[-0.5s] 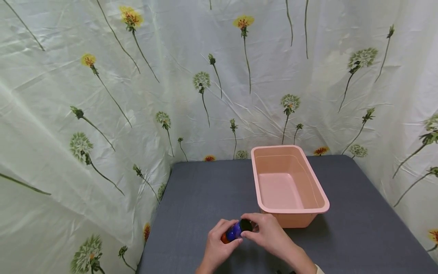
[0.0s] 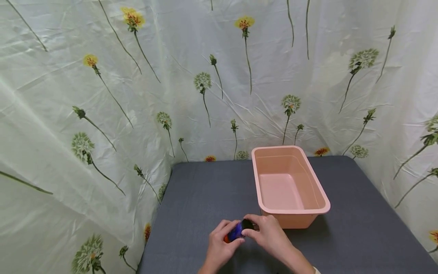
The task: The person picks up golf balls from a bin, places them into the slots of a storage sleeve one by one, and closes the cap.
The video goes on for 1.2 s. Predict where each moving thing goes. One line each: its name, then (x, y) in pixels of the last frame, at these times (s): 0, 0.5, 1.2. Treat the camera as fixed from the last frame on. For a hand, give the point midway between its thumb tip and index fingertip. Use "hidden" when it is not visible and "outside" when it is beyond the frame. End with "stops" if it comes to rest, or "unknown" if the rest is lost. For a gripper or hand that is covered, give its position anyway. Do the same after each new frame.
golf ball storage sleeve with black cap: (237, 231) (239, 227) (236, 217)
left hand: (241, 231) (243, 229) (237, 215)
right hand: (241, 228) (241, 222) (251, 226)

